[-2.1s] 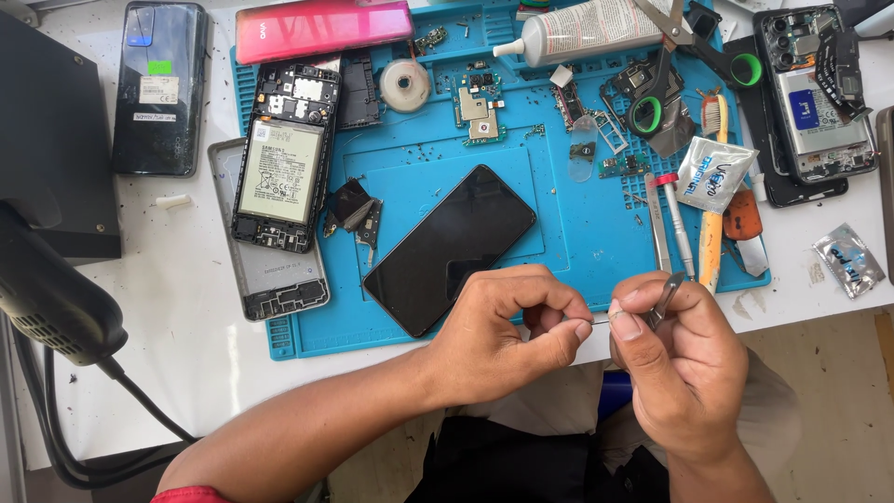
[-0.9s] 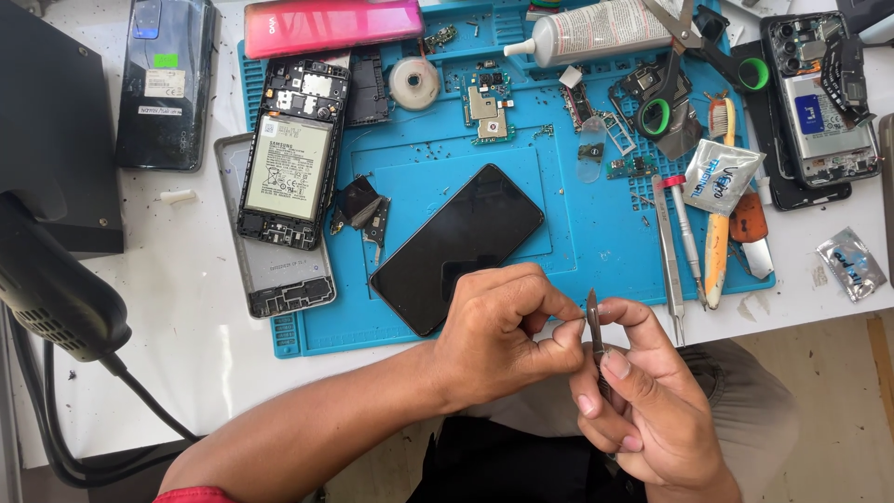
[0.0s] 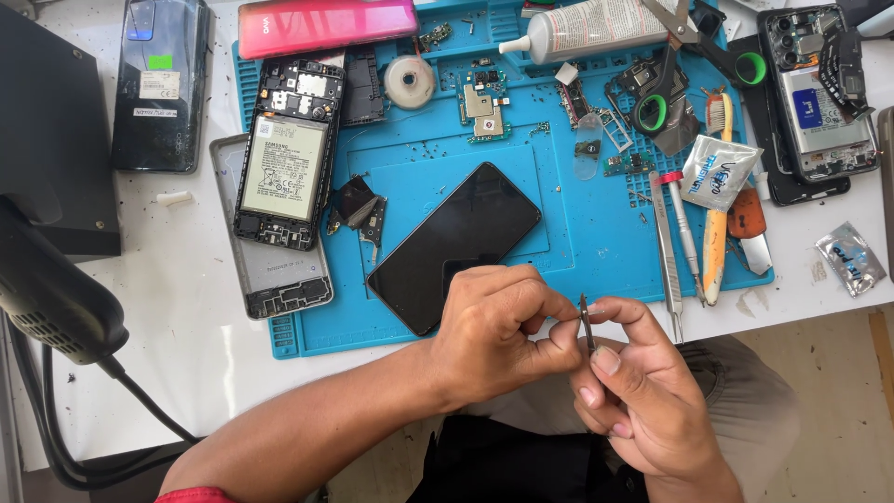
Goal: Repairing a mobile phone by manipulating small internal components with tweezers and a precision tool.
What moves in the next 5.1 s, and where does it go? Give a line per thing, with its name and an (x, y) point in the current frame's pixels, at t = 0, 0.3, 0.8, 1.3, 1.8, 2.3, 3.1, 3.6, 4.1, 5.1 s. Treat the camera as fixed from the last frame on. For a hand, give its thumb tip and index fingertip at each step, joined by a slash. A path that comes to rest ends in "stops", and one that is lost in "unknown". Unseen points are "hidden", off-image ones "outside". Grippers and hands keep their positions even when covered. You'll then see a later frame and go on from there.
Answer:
flat dark metal tweezers: (588, 335) (588, 343) (591, 341) (581, 340) (578, 342) (575, 341) (576, 328) (579, 329) (591, 333) (604, 348)
left hand: (569, 311)/(561, 322) (568, 310)/(559, 327) (575, 324)/(560, 328) (566, 315)/(556, 329) (569, 323)/(556, 330) (566, 320)/(551, 331) (560, 312)/(547, 321) (558, 309)/(559, 316) (568, 307)/(565, 311) (590, 314)/(575, 320)
right hand: (602, 356)/(590, 317) (602, 362)/(588, 326) (612, 362)/(592, 330) (597, 366)/(581, 324) (593, 374)/(584, 328) (592, 363)/(580, 323) (595, 351)/(577, 309) (596, 350)/(579, 309) (604, 358)/(586, 304) (621, 370)/(593, 315)

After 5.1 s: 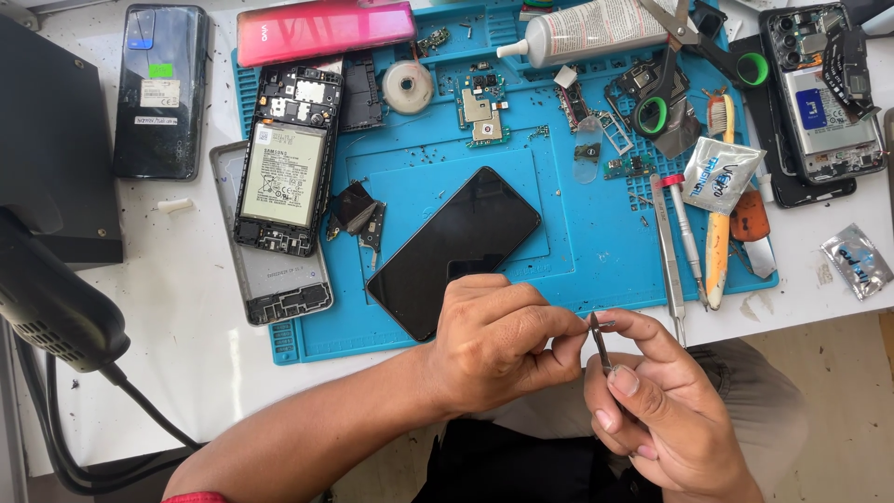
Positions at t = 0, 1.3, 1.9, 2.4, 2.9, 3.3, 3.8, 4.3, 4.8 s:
left hand: (588, 323)/(572, 328) (586, 362)/(577, 342) (592, 357)/(568, 342) (598, 367)/(569, 347) (565, 337)/(569, 342) (574, 335)/(569, 336) (573, 334)/(574, 337) (578, 341)/(578, 340) (592, 378)/(586, 345)
right hand: (621, 378)/(593, 321) (615, 386)/(589, 342) (604, 388)/(592, 335) (598, 392)/(596, 348) (611, 395)/(595, 344) (614, 391)/(589, 339) (620, 393)/(590, 336) (618, 391)/(588, 336) (617, 387)/(581, 341)

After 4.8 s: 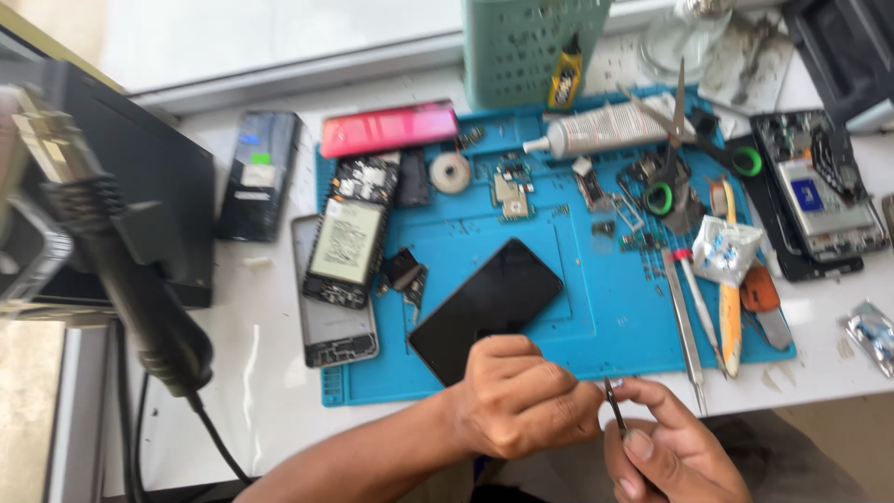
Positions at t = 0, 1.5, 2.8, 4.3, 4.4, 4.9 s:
flat dark metal tweezers: (616, 411) (805, 306) (762, 315) stops
black-screen phone with red frame: (485, 310) (485, 310) (485, 310) (516, 312) (518, 315) (553, 335)
tiny flex cable component: (610, 384) hidden (598, 374) (714, 362) (700, 366) (666, 362)
left hand: (601, 414)/(598, 388) (555, 388)/(563, 387) (581, 369)/(586, 374) (510, 325)/(480, 287) (518, 330)/(494, 299) (540, 343)/(535, 330)
right hand: (635, 439)/(601, 395) (809, 337)/(825, 301) (628, 382)/(606, 368) (720, 379)/(715, 369) (706, 378)/(703, 373) (672, 373)/(673, 364)

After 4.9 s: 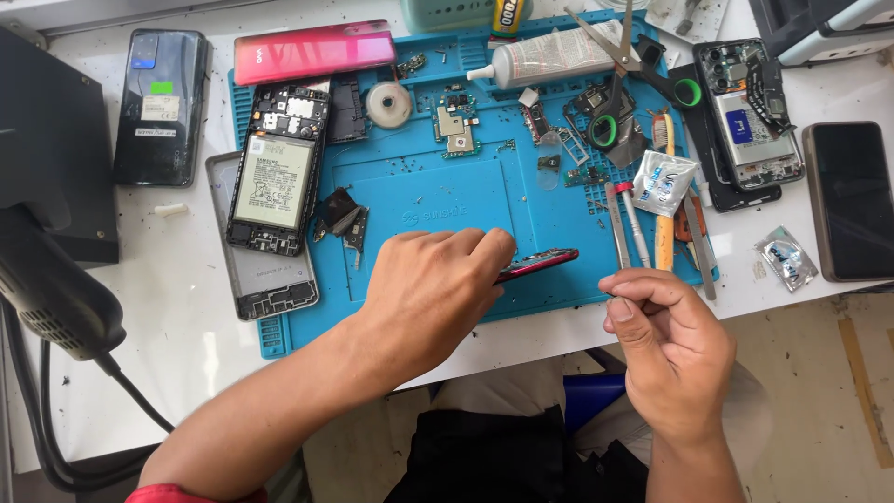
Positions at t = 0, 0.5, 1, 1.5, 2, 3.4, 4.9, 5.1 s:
black-screen phone with red frame: (503, 274) (488, 247) (505, 284) (501, 283) (492, 247) (488, 283) (491, 274) (494, 272)
tiny flex cable component: (610, 293) (602, 296) (588, 300) (564, 276) (556, 254) (551, 272) (547, 265) (552, 263)
left hand: (491, 284)/(485, 270) (489, 257)/(465, 243) (510, 256)/(519, 302) (483, 320)/(513, 265) (457, 269)/(493, 252) (494, 281)/(478, 281) (502, 263)/(529, 263) (504, 263)/(535, 260)
right hand: (616, 303)/(617, 295) (610, 303)/(609, 298) (599, 299)/(596, 293) (573, 281)/(569, 279) (570, 258)/(564, 258) (564, 272)/(566, 267) (556, 268)/(555, 263) (562, 271)/(563, 254)

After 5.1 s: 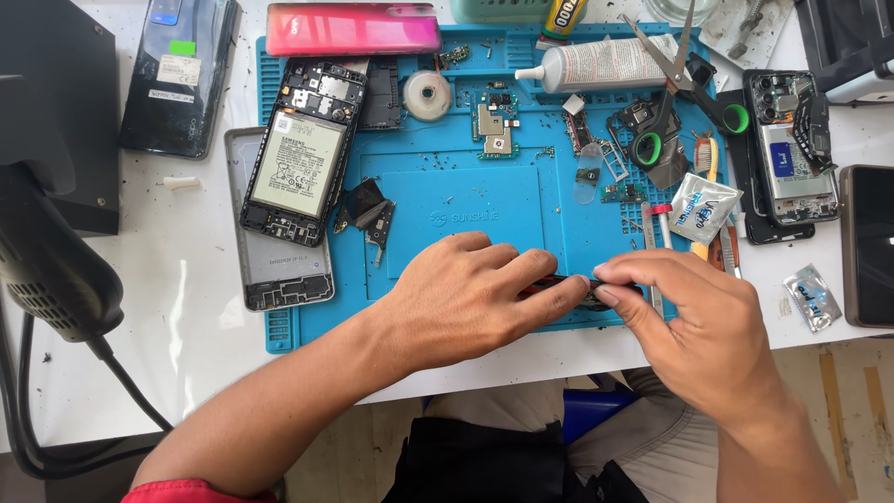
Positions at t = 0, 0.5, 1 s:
left hand: (542, 278)/(579, 279) (544, 278)/(583, 279) (571, 284)/(582, 286)

